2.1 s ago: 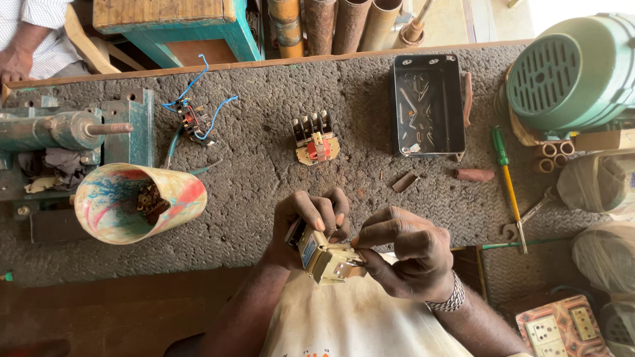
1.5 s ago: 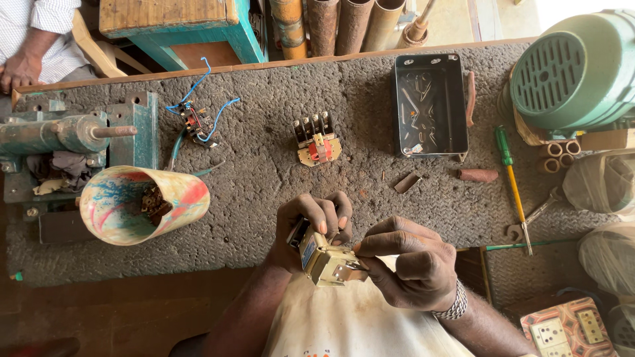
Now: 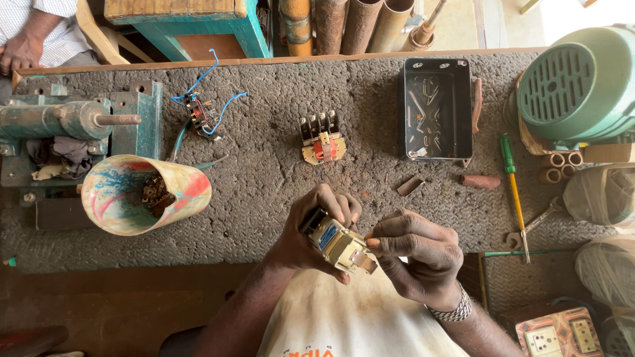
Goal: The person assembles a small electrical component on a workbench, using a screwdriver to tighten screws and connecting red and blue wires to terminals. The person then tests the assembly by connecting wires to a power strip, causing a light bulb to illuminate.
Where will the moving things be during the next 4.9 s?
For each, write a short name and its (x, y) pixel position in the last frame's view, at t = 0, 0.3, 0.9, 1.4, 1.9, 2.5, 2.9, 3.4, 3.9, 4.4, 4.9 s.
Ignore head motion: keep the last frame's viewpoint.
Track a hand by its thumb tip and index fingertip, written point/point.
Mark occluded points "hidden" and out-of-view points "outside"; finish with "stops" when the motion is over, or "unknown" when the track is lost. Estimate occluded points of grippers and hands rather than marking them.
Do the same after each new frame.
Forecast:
brass-coloured contactor frame with blue label: (336, 241) (336, 247) (337, 252) (341, 251) (342, 251) (336, 251) (333, 264) (335, 269) (334, 257) (357, 203) (363, 195)
left hand: (341, 281)/(338, 220) (341, 285)/(334, 226) (343, 288)/(336, 228) (343, 289)/(337, 227) (343, 289)/(339, 228) (335, 287)/(334, 227) (331, 273)/(333, 239) (331, 273)/(341, 245) (335, 263)/(337, 234) (353, 223)/(347, 190) (349, 202)/(356, 173)
right hand: (370, 245)/(370, 244) (370, 252)/(374, 249) (378, 255)/(416, 260) (378, 252)/(417, 262) (376, 255)/(417, 266) (374, 253)/(409, 266) (370, 264)/(373, 253) (370, 276)/(368, 266) (363, 263)/(365, 255) (364, 226)/(374, 185) (367, 213)/(372, 183)

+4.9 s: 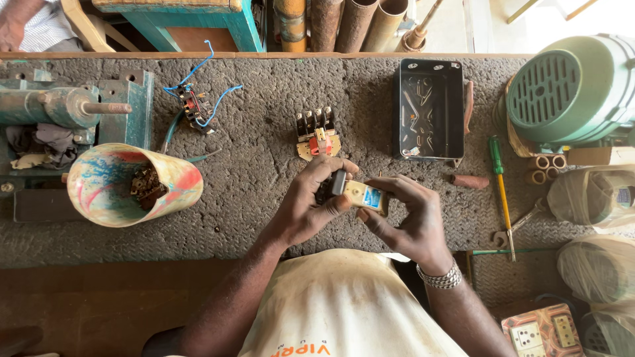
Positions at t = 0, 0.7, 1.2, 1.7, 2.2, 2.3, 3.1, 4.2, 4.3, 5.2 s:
brass-coloured contactor frame with blue label: (359, 193) (346, 195) (353, 193) (357, 198) (356, 202) (359, 205) (364, 210) (372, 209) (384, 204) (396, 195)
contactor base with red coil and black terminals: (317, 135) (317, 135) (317, 135) (317, 135) (317, 135) (317, 135) (317, 135) (317, 135) (317, 135) (350, 178)
left hand: (347, 200)/(352, 171) (319, 170)/(350, 172) (321, 163)/(363, 175) (327, 165)/(361, 180) (329, 170)/(358, 182) (330, 172)/(358, 183) (336, 179)/(362, 186) (338, 181)/(320, 143) (339, 162)/(296, 112) (361, 200)/(336, 158)
right hand: (362, 212)/(368, 182) (397, 182)/(366, 170) (347, 196)/(358, 171) (350, 198)/(364, 178) (346, 199)/(362, 179) (352, 193)/(367, 178) (350, 205)/(361, 183) (379, 221)/(381, 204) (390, 217)/(394, 204) (394, 208)/(405, 197)

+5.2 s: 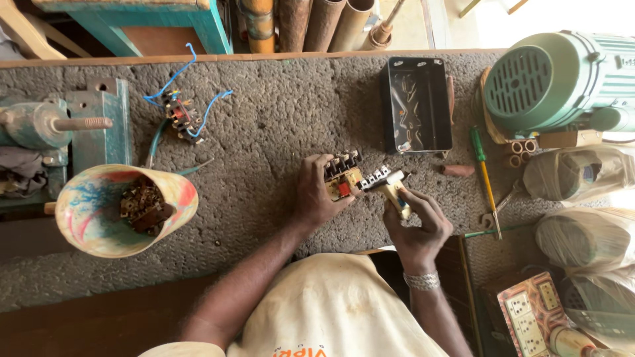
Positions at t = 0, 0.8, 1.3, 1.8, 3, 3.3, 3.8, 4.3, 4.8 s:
brass-coloured contactor frame with blue label: (393, 190) (359, 182) (356, 185) (356, 186) (356, 191) (354, 192) stops
right hand: (391, 203)/(402, 192) (355, 194)/(366, 182) (352, 200)/(360, 188) (351, 203)/(358, 188) (369, 192)/(368, 185) (365, 191)/(363, 182) (356, 190)/(354, 186) stops

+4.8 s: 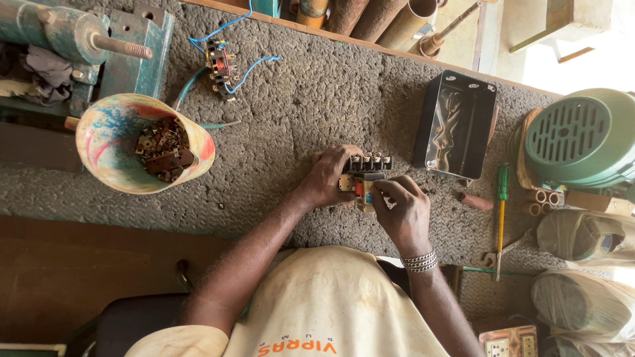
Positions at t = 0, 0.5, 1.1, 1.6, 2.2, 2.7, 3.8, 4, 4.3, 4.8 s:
brass-coloured contactor frame with blue label: (369, 190) (370, 189) (369, 188) (370, 187) (370, 187) (370, 189) (380, 171) (380, 173) (373, 173) (370, 176)
contactor base with red coil and black terminals: (360, 177) (361, 174) (360, 175) (360, 174) (360, 174) (360, 175) (365, 158) (361, 160) (356, 161) (363, 159)
left hand: (361, 194)/(359, 152) (361, 193)/(359, 153) (360, 192)/(359, 153) (359, 192)/(360, 152) (362, 191)/(360, 152) (361, 192)/(360, 152) (371, 195)/(369, 147) (364, 196)/(363, 150) (361, 195)/(360, 150) (367, 185)/(371, 143)
right hand: (375, 188)/(377, 184) (374, 186)/(380, 188) (374, 188)/(376, 182) (373, 186)/(380, 187) (375, 189)/(377, 182) (373, 185)/(380, 187) (375, 184)/(383, 177) (374, 188)/(383, 179) (370, 186)/(382, 182) (378, 182)/(390, 164)

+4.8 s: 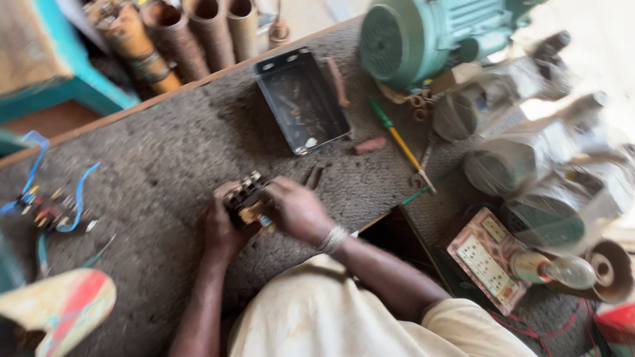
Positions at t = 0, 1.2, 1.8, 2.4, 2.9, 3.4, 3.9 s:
brass-coloured contactor frame with blue label: (256, 210) (246, 233) stops
screwdriver with green handle and yellow shaft: (400, 142) (266, 183) (259, 187) stops
left hand: (266, 215)/(236, 184) (261, 213)/(263, 201) stops
right hand: (269, 210)/(265, 188) (247, 200)/(249, 185) (240, 203)/(249, 187) stops

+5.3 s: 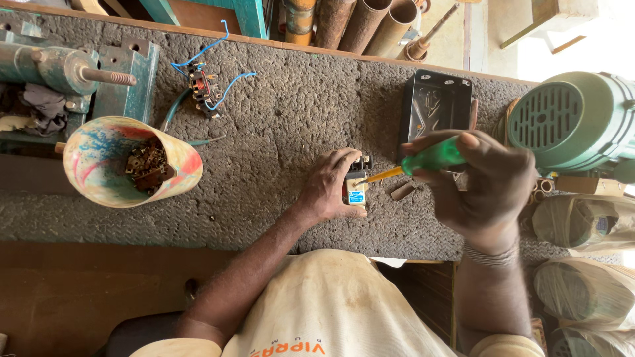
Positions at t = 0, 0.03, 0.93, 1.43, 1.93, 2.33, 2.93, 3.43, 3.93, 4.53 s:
screwdriver with green handle and yellow shaft: (407, 167) (406, 166) (392, 167) (424, 176) (443, 159) (429, 180) (398, 178) (389, 182) (370, 186) (392, 175)
right hand: (418, 165)/(460, 125) (417, 163)/(460, 125) (397, 165)/(432, 129) (443, 208)/(423, 206) (486, 159)/(446, 183) (501, 178)/(441, 188) (491, 137)/(450, 157) (475, 152)/(437, 171) (442, 151)/(416, 176) (456, 135)/(432, 120)

